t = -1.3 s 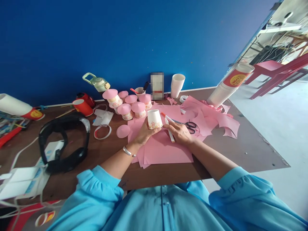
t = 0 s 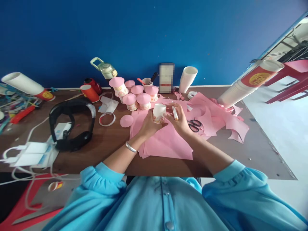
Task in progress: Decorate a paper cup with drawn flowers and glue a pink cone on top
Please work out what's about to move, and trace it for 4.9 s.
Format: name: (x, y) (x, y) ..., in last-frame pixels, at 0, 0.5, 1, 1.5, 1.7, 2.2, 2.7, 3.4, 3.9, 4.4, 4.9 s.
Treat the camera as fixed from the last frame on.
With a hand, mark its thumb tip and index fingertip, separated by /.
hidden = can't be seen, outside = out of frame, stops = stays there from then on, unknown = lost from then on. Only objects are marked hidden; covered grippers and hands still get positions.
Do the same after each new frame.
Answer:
white paper cup with printed rim band: (159, 114) (162, 116) (161, 117) (163, 116) (162, 117) stops
white marker with orange end: (175, 114) (176, 114) (175, 115) (177, 113) (175, 114) (178, 114) (186, 116) (177, 133) (174, 134) (171, 135) (172, 132)
left hand: (168, 123)/(158, 111) (167, 126)/(161, 113) (168, 126)/(160, 112) (169, 126)/(165, 113) (170, 129)/(161, 113) (167, 128)/(167, 115) (166, 125)/(166, 117) (169, 127)/(162, 117) (167, 128)/(160, 119) stops
right hand: (164, 114)/(169, 106) (167, 116)/(170, 109) (165, 116)/(168, 108) (168, 115)/(169, 107) (165, 119)/(168, 108) (170, 112)/(168, 106) (179, 111)/(177, 109) (169, 124)/(169, 125) (166, 125)/(165, 128) stops

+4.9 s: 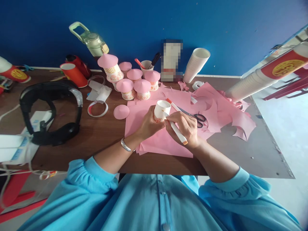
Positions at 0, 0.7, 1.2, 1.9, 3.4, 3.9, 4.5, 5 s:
white marker with orange end: (176, 129) (180, 126) (181, 123) (185, 122) (170, 131) (169, 132) (168, 133) (170, 131)
left hand: (165, 123)/(159, 111) (170, 120)/(160, 110) (171, 120)/(162, 111) (171, 122)/(165, 116) (167, 120)/(157, 112) stops
right hand: (168, 119)/(167, 122) (171, 116)/(170, 119) (174, 113)/(172, 116) (175, 112)/(174, 116) (162, 121)/(162, 122) (160, 123)/(161, 125) (161, 123)/(161, 125) (162, 123)/(161, 123)

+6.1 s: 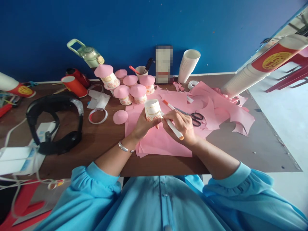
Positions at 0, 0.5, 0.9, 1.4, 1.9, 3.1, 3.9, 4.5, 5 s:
white marker with orange end: (172, 126) (166, 136) (165, 134) (169, 131) (172, 128) (171, 131) stops
left hand: (163, 120)/(158, 114) (163, 120)/(156, 113) (162, 121)/(155, 113) (165, 121)/(155, 112) (165, 121)/(157, 113) (167, 125)/(158, 113) (166, 123)/(158, 112) (166, 123)/(158, 112) (164, 122)/(158, 112)
right hand: (165, 118)/(164, 121) (157, 127)/(157, 128) (157, 126)/(156, 127) (162, 122)/(159, 123) (164, 119)/(162, 120) (161, 124)/(159, 121) (163, 122)/(161, 125) stops

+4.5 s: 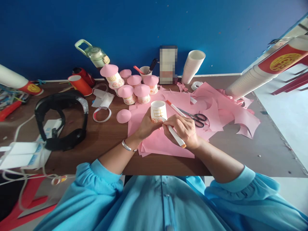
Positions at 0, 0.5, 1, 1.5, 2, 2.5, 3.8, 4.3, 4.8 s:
white marker with orange end: (174, 133) (175, 133) (175, 134) (174, 133) (176, 134) (178, 117) (175, 116) (175, 114) (188, 118)
left hand: (169, 123)/(161, 112) (167, 122)/(161, 112) (167, 121)/(161, 113) (167, 120)/(161, 112) (169, 120)/(163, 113) (165, 116)/(160, 112) (166, 115)/(155, 103) (161, 114)/(160, 105) (163, 115)/(152, 105)
right hand: (166, 122)/(165, 127) (167, 123)/(166, 126) (166, 124)/(164, 127) (166, 123)/(164, 127) (167, 124)/(164, 125) (169, 116)/(165, 109) (165, 114)/(163, 108) (161, 118)/(164, 106) (179, 110)/(173, 105)

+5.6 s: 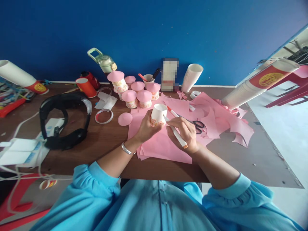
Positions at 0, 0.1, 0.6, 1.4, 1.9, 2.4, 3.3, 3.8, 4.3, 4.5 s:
left hand: (163, 122)/(158, 114) (164, 123)/(158, 115) (164, 124)/(158, 114) (163, 123)/(157, 114) (165, 124)/(158, 117) (165, 125)/(159, 117) (163, 125)/(164, 119) stops

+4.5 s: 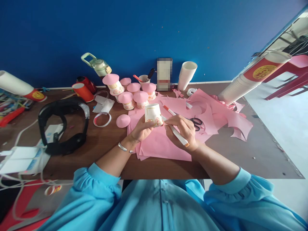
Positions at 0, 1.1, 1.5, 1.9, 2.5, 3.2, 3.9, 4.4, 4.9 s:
white marker with orange end: (176, 132) (168, 138) (170, 136) (171, 135) (173, 132) (174, 131) (173, 133) (173, 133) (173, 135)
right hand: (168, 124)/(163, 125) (160, 128)/(158, 130) (162, 127)/(158, 128) (164, 126)/(160, 126) (166, 124)/(162, 124) (167, 124)/(163, 124) (166, 125)/(162, 124) (166, 125)/(161, 123) (166, 126)/(161, 127)

